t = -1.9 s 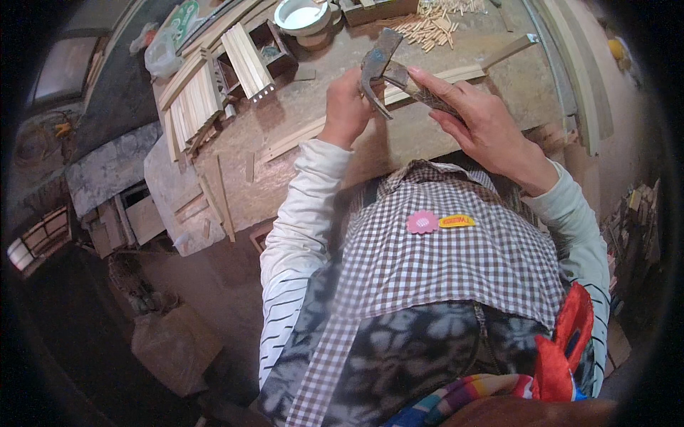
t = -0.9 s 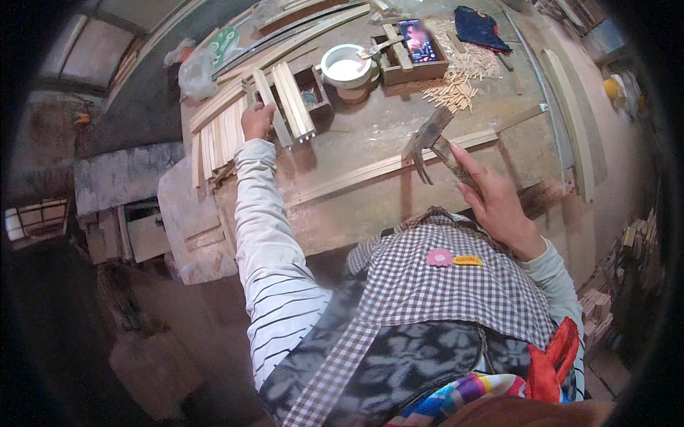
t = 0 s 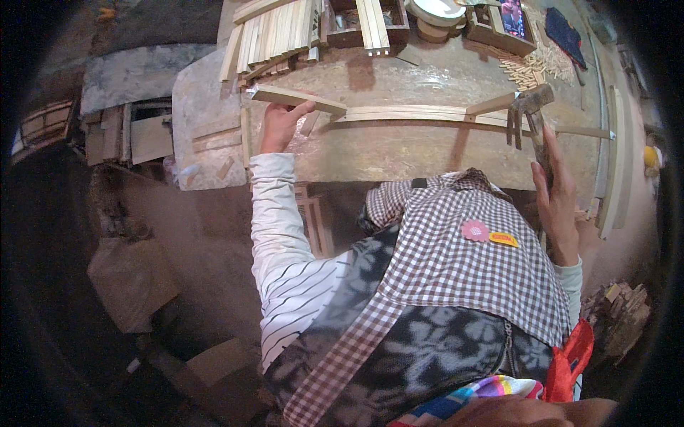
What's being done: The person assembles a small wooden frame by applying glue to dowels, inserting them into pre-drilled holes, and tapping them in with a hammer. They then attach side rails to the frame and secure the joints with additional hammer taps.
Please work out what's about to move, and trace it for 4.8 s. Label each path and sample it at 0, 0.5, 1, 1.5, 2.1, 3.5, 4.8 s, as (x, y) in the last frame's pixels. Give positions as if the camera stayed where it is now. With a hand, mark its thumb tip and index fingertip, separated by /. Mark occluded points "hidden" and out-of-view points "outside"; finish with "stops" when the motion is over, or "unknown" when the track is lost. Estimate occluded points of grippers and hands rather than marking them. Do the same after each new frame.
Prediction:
claw hammer: (538, 133) (386, 102) (360, 105) (347, 92) (445, 121) (449, 129) (453, 125)
short wooden crosspiece: (299, 100) (321, 101) (317, 110) (314, 110) (331, 92) (325, 85) (318, 92)
left hand: (312, 103)/(310, 95) (342, 106)/(342, 101) (343, 108)/(341, 104) (343, 103)/(343, 96) (350, 109)/(348, 101) (347, 87)/(332, 90) (340, 101)/(343, 86)
right hand: (539, 166)/(548, 129) (433, 138)/(400, 89) (398, 129)/(356, 88) (391, 128)/(346, 86) (455, 138)/(443, 104) (455, 145)/(452, 113) (461, 143)/(455, 114)

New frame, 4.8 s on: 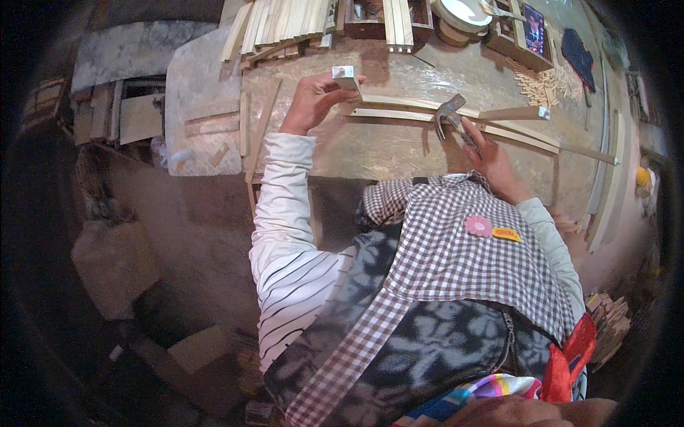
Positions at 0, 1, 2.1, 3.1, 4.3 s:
claw hammer: (463, 130) (402, 94) (582, 184) hidden hidden
wooden frame (long rail with crosspieces): (476, 120) (494, 118) (499, 120) (553, 62) (556, 78)
short wooden crosspiece: (348, 84) (343, 81) (310, 91) (308, 76) (351, 8)
left hand: (355, 94)/(359, 79) (350, 92)/(356, 88) (331, 97)/(329, 88) (290, 39)/(283, 22) (367, 12)/(349, 1)
right hand: (468, 150)/(466, 120) (438, 129)/(409, 81) (566, 180)/(574, 174) (595, 136)/(586, 125) (599, 152)/(593, 143)

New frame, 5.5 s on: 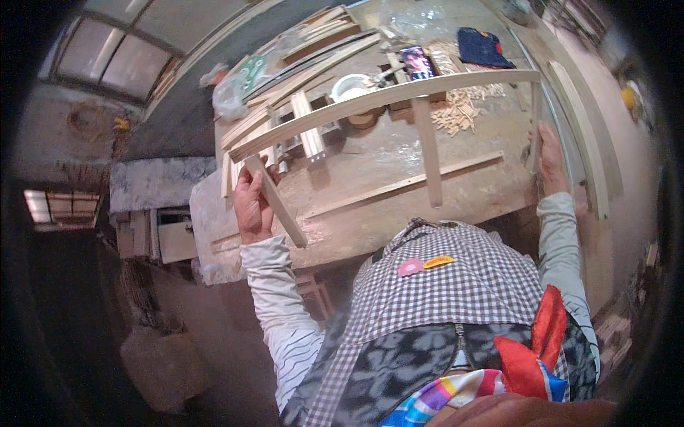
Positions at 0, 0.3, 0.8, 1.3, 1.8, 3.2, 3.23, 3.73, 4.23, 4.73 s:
wooden frame (long rail with crosspieces): (421, 107) (388, 129) (395, 151) (394, 157) (397, 174) (405, 134) (404, 134) (407, 132) (406, 130) (397, 165)
short wooden crosspiece: (276, 201) (281, 208) (275, 222) (280, 228) (286, 227) (285, 187) (285, 187) (290, 187) (289, 185) (285, 214)
left hand: (260, 173)/(258, 161) (271, 191)/(266, 188) (265, 221)/(256, 213) (273, 223)/(262, 218) (283, 227)/(268, 220) (281, 175)/(271, 175) (281, 175)/(271, 176) (288, 176)/(272, 174) (287, 174)/(273, 173) (296, 208)/(272, 202)
right hand: (540, 124)/(532, 121) (521, 125)/(519, 121) (514, 132)/(516, 127) (507, 130)/(511, 126) (534, 125)/(535, 116) (413, 170)/(412, 162) (413, 170)/(412, 162) (416, 169)/(418, 164) (417, 168)/(418, 162) (396, 194)/(393, 159)

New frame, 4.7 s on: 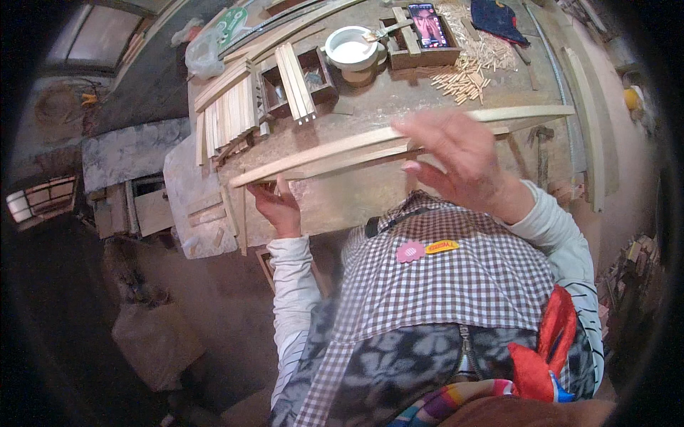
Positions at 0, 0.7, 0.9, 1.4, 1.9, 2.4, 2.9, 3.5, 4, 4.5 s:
claw hammer: (542, 160) (542, 160) (542, 160) (541, 161) (540, 162) (575, 152) (292, 168) (244, 214) (292, 159) (520, 145)
wooden frame (long rail with crosspieces): (401, 133) (405, 143) (409, 143) (417, 132) (422, 132) (396, 153) (378, 177) (371, 182) (388, 154) (413, 135)
thin scrap wood strip: (228, 210) (228, 210) (223, 207) (192, 146) (394, 145) (309, 177) hidden hidden (332, 145) (419, 127)
left hand: (279, 176)/(252, 170) (253, 210)/(244, 209) (248, 211)/(240, 214) (211, 176)/(199, 162) (328, 155)/(318, 124) (334, 160)/(318, 138) (342, 152)/(325, 131) (342, 151)/(329, 128) (332, 144)/(320, 120) (392, 129)/(387, 113)
right hand: (403, 172)/(403, 130) (459, 144)/(456, 84) (467, 144)/(469, 86) (496, 122)/(503, 86) (531, 181)/(546, 180) (569, 140)/(569, 127) (302, 174)/(278, 137) (256, 197)/(244, 163) (350, 117)/(344, 75) (518, 133)/(513, 98)

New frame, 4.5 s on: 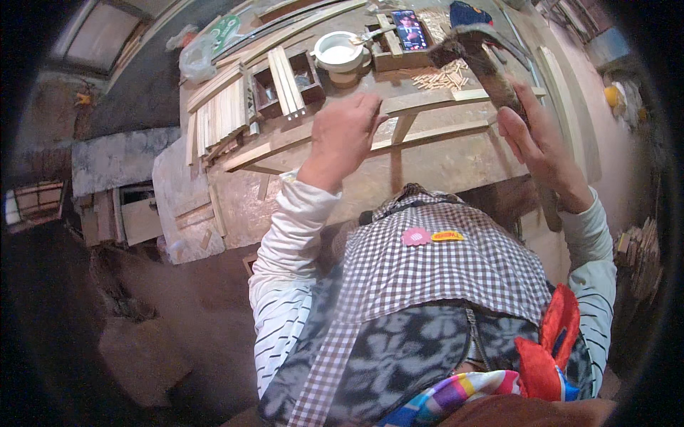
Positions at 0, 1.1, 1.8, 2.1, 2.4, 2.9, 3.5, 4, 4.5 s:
claw hammer: (508, 101) (588, 147) (587, 115) (573, 117) (552, 136) (536, 152) stops
wooden frame (long rail with crosspieces): (404, 123) (432, 111) (453, 107) (445, 108) (438, 116) (394, 151) (394, 166) (392, 158) (387, 167)
short wooden crosspiece: (260, 170) hidden hidden hidden hidden (257, 176) (301, 176) (307, 174) (302, 179)
long wooden rail with holes: (395, 142) (395, 142) (395, 142) (395, 142) (395, 142) (375, 142) (376, 127) (374, 126) (367, 127)
thin scrap wood strip: (411, 102) (530, 92) (539, 92) (537, 93) (523, 96) (386, 153) (398, 212) (395, 196) (388, 190)
left hand: (383, 118)/(378, 102) (502, 101)/(494, 92) (509, 102)/(501, 93) (510, 102)/(503, 91) (485, 108)/(489, 93) (348, 188)/(334, 165) (366, 235)/(378, 214) (365, 218)/(366, 201) (359, 213)/(359, 197)
right hand: (505, 112)/(498, 81) (585, 142)/(585, 125) (584, 123)/(583, 109) (572, 123)/(572, 110) (545, 137)/(554, 133) (510, 123)/(508, 124) (487, 143)/(493, 122) (490, 146)/(492, 130) (499, 197)/(492, 197)

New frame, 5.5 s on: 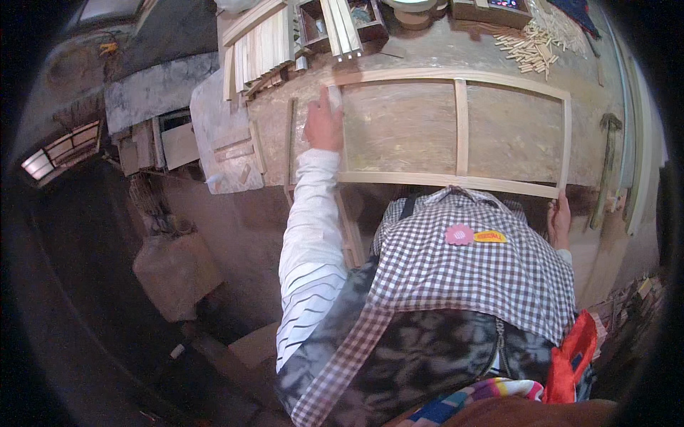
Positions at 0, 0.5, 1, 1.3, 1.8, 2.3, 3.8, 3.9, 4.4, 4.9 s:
wooden frame (long rail with crosspieces): (462, 128) (463, 125) (464, 126) (459, 126) (453, 123) (452, 133) (446, 119) (447, 119) (459, 123) (500, 134)
short wooden crosspiece: (336, 123) (339, 126) (340, 128) (333, 130) (333, 130) (334, 131) (333, 124) (333, 123) (342, 126) (372, 127)
long wooden rail with holes: (454, 74) (454, 72) (453, 74) (453, 71) (451, 71) (449, 71) (447, 59) (449, 59) (460, 64) (489, 78)
left hand: (339, 112)/(323, 93) (338, 116)/(334, 99) (346, 192)/(345, 178) (399, 187)/(404, 174) (443, 191)/(462, 175) (454, 105)/(451, 79) (449, 179)/(452, 179) (450, 178)/(453, 177) (459, 180)/(452, 178) (378, 113)/(360, 92)
right hand: (562, 192)/(557, 191) (565, 193)/(559, 190) (563, 193)/(557, 190) (564, 192)/(558, 189) (561, 190)/(555, 186) (563, 186)/(567, 185) (571, 153)/(580, 144) (572, 153)/(581, 143) (574, 156)/(583, 146) (590, 167)/(600, 158)

